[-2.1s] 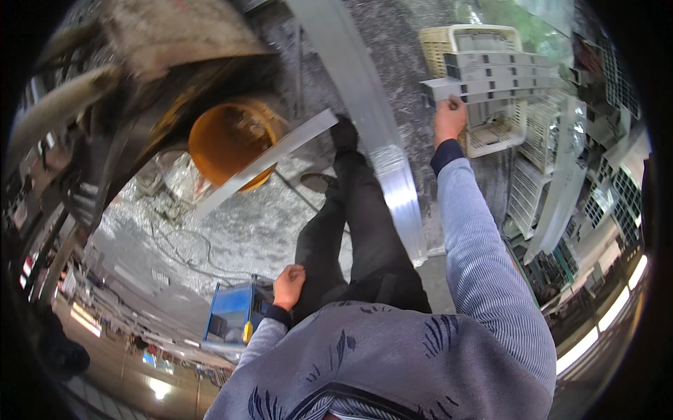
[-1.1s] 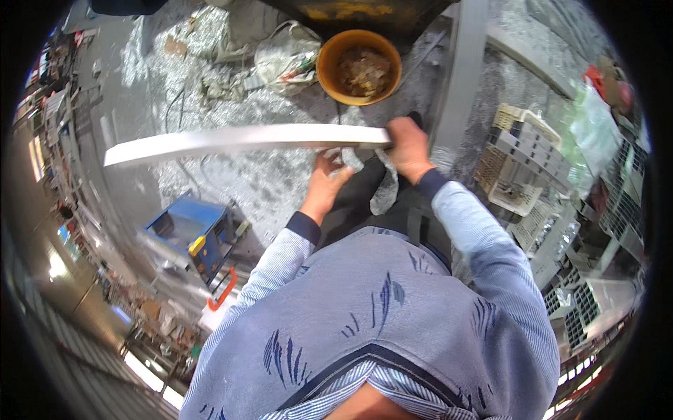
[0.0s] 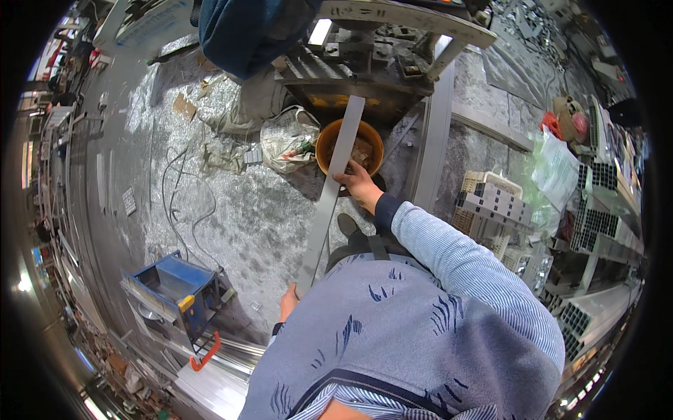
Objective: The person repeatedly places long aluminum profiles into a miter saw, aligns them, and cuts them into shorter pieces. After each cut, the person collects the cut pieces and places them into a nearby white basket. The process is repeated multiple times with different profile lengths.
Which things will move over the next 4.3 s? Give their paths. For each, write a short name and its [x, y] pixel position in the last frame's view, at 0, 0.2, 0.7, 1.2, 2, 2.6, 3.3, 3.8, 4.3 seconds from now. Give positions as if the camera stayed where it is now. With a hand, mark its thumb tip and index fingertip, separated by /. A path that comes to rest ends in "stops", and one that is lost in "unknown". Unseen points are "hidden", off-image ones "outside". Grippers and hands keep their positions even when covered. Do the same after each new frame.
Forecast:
square aluminum tube profile: [330, 191] [340, 183] [349, 167] [352, 162] [352, 158] [355, 138] [349, 107] [350, 108] [358, 102]
left hand: [310, 293]/[298, 285] [329, 283]/[316, 275] [347, 261]/[334, 256] [347, 273]/[331, 267] [342, 283]/[325, 267] [354, 223]/[335, 205] [360, 141]/[343, 130] [361, 154]/[344, 141] [367, 150]/[359, 144]
right hand: [334, 175]/[335, 164] [343, 162]/[344, 148] [350, 132]/[352, 114] [350, 113]/[349, 101] [350, 111]/[353, 102] [359, 133]/[372, 108] [396, 175]/[394, 164] [417, 95]/[417, 77] [423, 92]/[418, 72]

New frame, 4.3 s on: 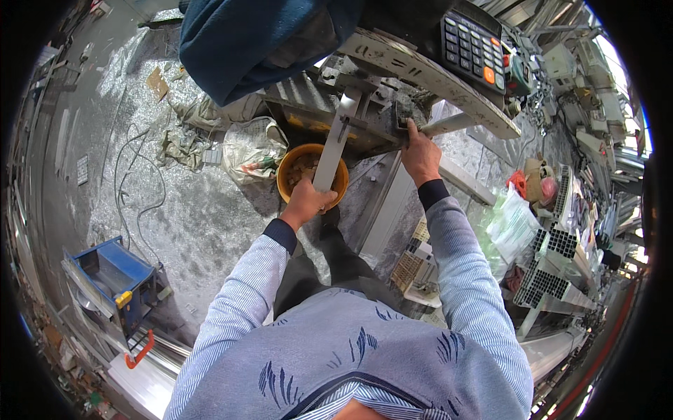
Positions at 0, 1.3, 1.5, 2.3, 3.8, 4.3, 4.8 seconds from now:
square aluminum tube profile: [338, 136] [338, 139] [336, 139] [341, 135] [334, 160] stops
left hand: [335, 194]/[328, 182] [338, 188]/[334, 176] [337, 189]/[334, 177] [341, 186]/[334, 175] [324, 233]/[318, 218] stops
right hand: [408, 142]/[410, 120] [322, 139]/[329, 136] [323, 139]/[330, 137] [327, 135]/[329, 139] [376, 155]/[385, 140] [402, 141]/[413, 118] [356, 150]/[366, 133]

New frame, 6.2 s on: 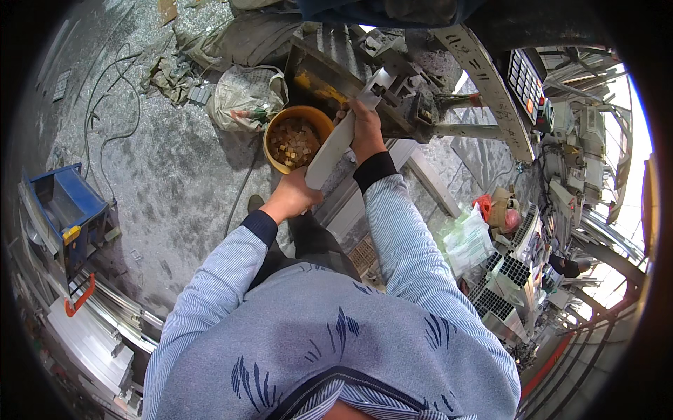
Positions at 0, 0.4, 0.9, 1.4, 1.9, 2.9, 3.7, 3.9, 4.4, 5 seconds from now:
square aluminum tube profile: [346, 129] [345, 130] [343, 135] [347, 130] [329, 156] [330, 147] stops
left hand: [321, 196]/[313, 183] [320, 195]/[311, 182] [317, 200]/[311, 184] [318, 200]/[310, 183] [280, 254]/[274, 240] [287, 237]/[281, 224] [284, 238]/[278, 228] [285, 237]/[279, 227] [287, 237]/[283, 223] [290, 235]/[286, 222]
right hand: [351, 97]/[349, 102] [350, 99]/[349, 103] [348, 104]/[345, 110] [352, 102]/[347, 108] [306, 163]/[307, 163] [369, 138]/[372, 131] [410, 134]/[423, 115] [398, 134]/[415, 116] [345, 101]/[352, 101] [345, 104]/[353, 101]

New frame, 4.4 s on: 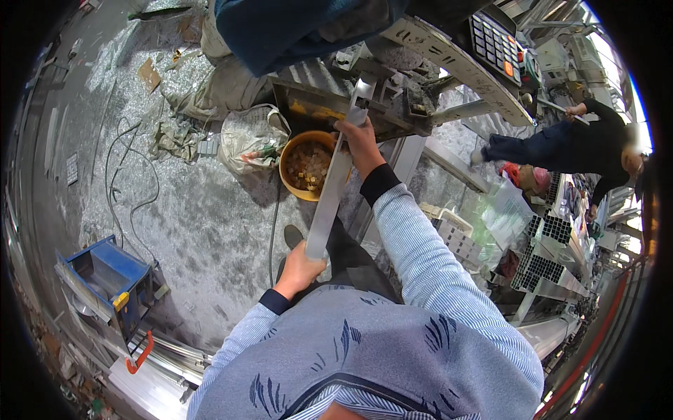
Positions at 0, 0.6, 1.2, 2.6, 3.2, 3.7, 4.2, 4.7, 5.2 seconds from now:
square aluminum tube profile: [341, 165] [341, 168] [342, 167] [241, 223] [332, 210] [326, 186] [331, 182] [332, 182] [339, 160]
left hand: [322, 261]/[316, 249] [324, 259]/[318, 248] [324, 260]/[318, 247] [225, 275]/[218, 257] [268, 294]/[257, 282] [297, 294]/[287, 285] [304, 289]/[297, 280] [304, 301]/[297, 293] [323, 255]/[311, 250]
right hand: [338, 121]/[345, 117] [340, 123]/[348, 117] [340, 123]/[349, 119] [260, 235]/[251, 222] [358, 175]/[370, 168] [343, 140]/[343, 132] [344, 128]/[346, 115] [345, 126]/[348, 116] [348, 167]/[364, 143]

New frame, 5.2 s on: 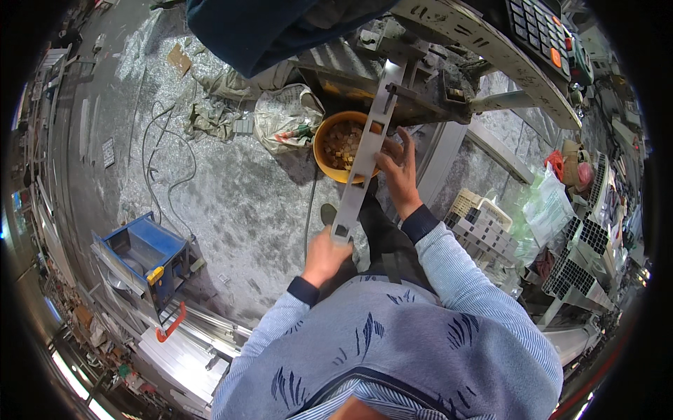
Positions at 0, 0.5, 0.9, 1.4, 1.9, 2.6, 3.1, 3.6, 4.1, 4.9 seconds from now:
square aluminum tube profile: [369, 147] [372, 129] [372, 130] [375, 131] [376, 133] [375, 134] [375, 134] [378, 133] [369, 165] [371, 157]
left hand: [349, 243]/[338, 238] [365, 206]/[352, 200] [365, 211]/[355, 196] [367, 210]/[358, 199] [367, 208]/[359, 198] [368, 206]/[360, 199] [368, 207]/[362, 199] [369, 207]/[362, 200] [346, 257]/[340, 248] [352, 250]/[348, 242]
right hand: [378, 155]/[397, 129] [428, 137]/[432, 123] [451, 113]/[459, 94] [453, 117]/[458, 90] [416, 128]/[433, 98] [371, 95]/[372, 97] [371, 95]/[373, 97] [372, 94]/[371, 97] [354, 156]/[355, 153] [382, 139]/[383, 129]

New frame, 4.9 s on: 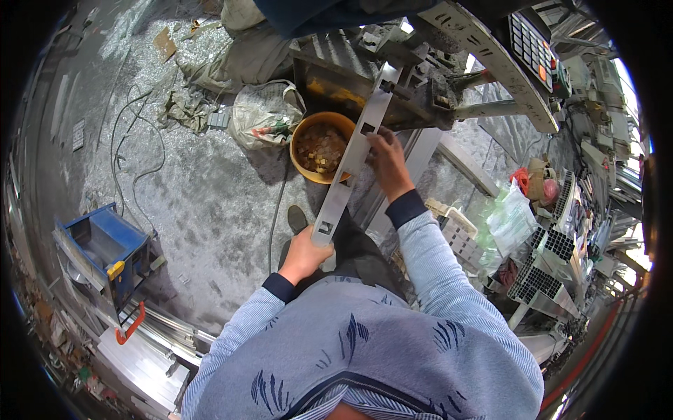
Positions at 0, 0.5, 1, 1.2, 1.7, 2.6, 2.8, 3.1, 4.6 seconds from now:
square aluminum tube profile: [355, 153] [354, 154] [355, 153] [355, 152] [356, 153] [358, 154] [358, 156] [357, 156] [321, 199]
left hand: [330, 246]/[324, 238] [327, 247]/[320, 240] [327, 247]/[321, 240] [328, 246]/[321, 240] [331, 244]/[323, 237] [334, 244]/[324, 237] [333, 243]/[324, 236] [333, 241]/[325, 235] [263, 296]/[253, 284]
right hand: [370, 136]/[369, 128] [433, 122]/[445, 100] [434, 122]/[443, 100] [398, 129]/[413, 107] [363, 100]/[364, 98] [369, 98]/[366, 102] [370, 97]/[366, 102] [367, 98]/[364, 100] [293, 209]/[294, 201]

